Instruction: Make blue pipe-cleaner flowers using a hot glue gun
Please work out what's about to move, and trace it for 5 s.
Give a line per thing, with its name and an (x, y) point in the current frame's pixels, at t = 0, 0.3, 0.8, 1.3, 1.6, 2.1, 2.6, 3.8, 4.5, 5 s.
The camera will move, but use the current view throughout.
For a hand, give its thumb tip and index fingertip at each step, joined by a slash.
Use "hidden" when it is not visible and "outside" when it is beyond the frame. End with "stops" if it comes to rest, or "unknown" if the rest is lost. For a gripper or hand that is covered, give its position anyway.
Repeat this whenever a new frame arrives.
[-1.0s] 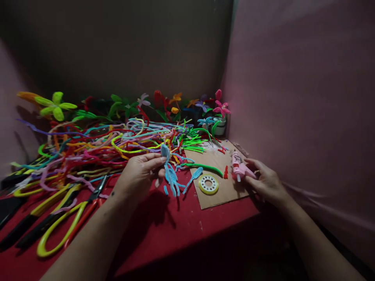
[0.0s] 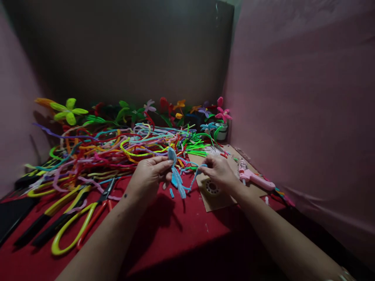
blue pipe-cleaner petal: (172, 155) (170, 154) (174, 157) (174, 158) (175, 159) (174, 159) (174, 159) (173, 155) (173, 157) (176, 162)
blue pipe-cleaner petal: (200, 169) (193, 153) (182, 153) (182, 157) (182, 157) (181, 158) (181, 159) (179, 155) (179, 156) (180, 161)
left hand: (176, 162)/(175, 164) (173, 160)/(173, 163) (177, 162)/(177, 168) (176, 165)/(177, 170) (177, 165)/(178, 170) (176, 165)/(177, 171) (176, 165)/(177, 171) (176, 159)/(178, 160) (175, 161)/(176, 163) (174, 159)/(174, 156)
right hand: (199, 168)/(202, 170) (191, 151)/(190, 155) (183, 153)/(183, 158) (183, 156)/(180, 158) (183, 156)/(180, 159) (182, 157)/(179, 159) (181, 156)/(178, 160) (176, 162)/(178, 167) (177, 165)/(179, 171) (178, 170)/(180, 176)

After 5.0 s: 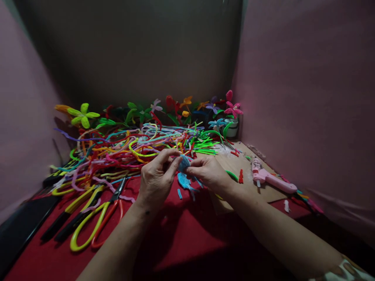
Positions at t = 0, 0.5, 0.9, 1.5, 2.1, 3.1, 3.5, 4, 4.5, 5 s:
left hand: (180, 160)/(180, 156) (179, 164)/(181, 160) (179, 163)/(181, 161) (179, 162)/(181, 163) (178, 163)/(180, 162) (174, 160)/(176, 159) (178, 163)/(181, 163) (179, 165)/(182, 164) (181, 166)/(184, 166) (182, 165)/(183, 162)
right hand: (185, 172)/(187, 177) (185, 172)/(189, 178) (186, 171)/(189, 178) (186, 168)/(192, 168) (187, 174)/(192, 172) (185, 165)/(189, 163) (187, 166)/(191, 163) (192, 165)/(188, 172) (189, 166)/(192, 174) (189, 162)/(187, 167)

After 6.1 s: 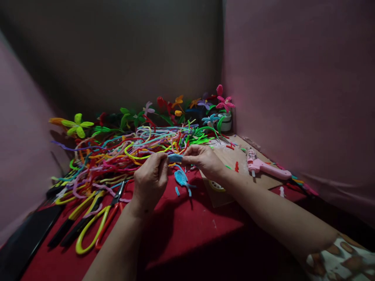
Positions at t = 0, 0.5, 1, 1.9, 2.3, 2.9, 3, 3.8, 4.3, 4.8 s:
blue pipe-cleaner petal: (174, 158) (175, 159) (178, 163) (179, 156) (176, 162) (175, 163) (175, 163) (177, 152) stops
left hand: (168, 162)/(170, 161) (169, 164)/(172, 162) (173, 165)/(176, 166) (170, 160)/(169, 153) (171, 160)/(171, 159) (169, 162)/(170, 162) (169, 162)/(170, 162) (176, 160)/(175, 160) (180, 163)/(181, 164) (177, 161)/(177, 163)
right hand: (181, 159)/(184, 159) (183, 162)/(186, 160) (184, 169)/(183, 168) (185, 165)/(186, 166) (184, 169)/(183, 171) (183, 170)/(182, 172) (182, 170)/(182, 172) (180, 161)/(181, 154) (176, 163)/(177, 160) (177, 163)/(177, 147)

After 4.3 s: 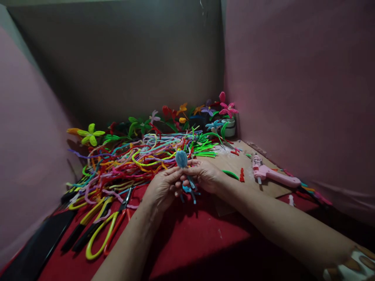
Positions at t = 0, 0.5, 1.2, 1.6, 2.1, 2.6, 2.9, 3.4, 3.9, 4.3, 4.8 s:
pink hot glue gun: (268, 173) (268, 173) (268, 173) (269, 171) (270, 168) (197, 121) (204, 135) (199, 135) (195, 156) (193, 158) (191, 158)
blue pipe-cleaner petal: (181, 158) (180, 160) (185, 165) (178, 159) (176, 157) (160, 138) (162, 147) (169, 151) stops
left hand: (185, 170)/(186, 171) (182, 168)/(182, 170) (186, 172)/(187, 173) (181, 167)/(180, 167) (179, 167)/(178, 165) (167, 148)/(168, 150) (167, 156)/(168, 157) (173, 158)/(174, 160) (173, 159)/(174, 164) (173, 160)/(173, 165) (175, 160)/(174, 167)
right hand: (181, 170)/(181, 167) (182, 170)/(182, 154) (185, 162)/(182, 154) (247, 160)/(235, 149) (269, 172)/(268, 156) (197, 132)/(199, 131) (205, 144)/(203, 145) (202, 150)/(201, 155) (198, 166)/(189, 153) (197, 164)/(185, 151) (197, 162)/(185, 151)

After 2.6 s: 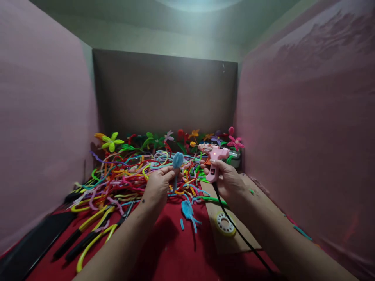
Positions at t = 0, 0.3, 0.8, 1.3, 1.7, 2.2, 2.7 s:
pink hot glue gun: (216, 156) (217, 166) (214, 166) (208, 184) stops
blue pipe-cleaner petal: (178, 160) (176, 168) (182, 173) stops
left hand: (182, 170)/(181, 172) (179, 177)/(179, 177) (184, 180)/(183, 182) (184, 181)/(183, 185) (184, 181)/(183, 187) stops
right hand: (211, 162)/(213, 162) (215, 173)/(213, 173) (212, 178)/(210, 182) (208, 193)/(200, 179) (207, 191)/(198, 176) stops

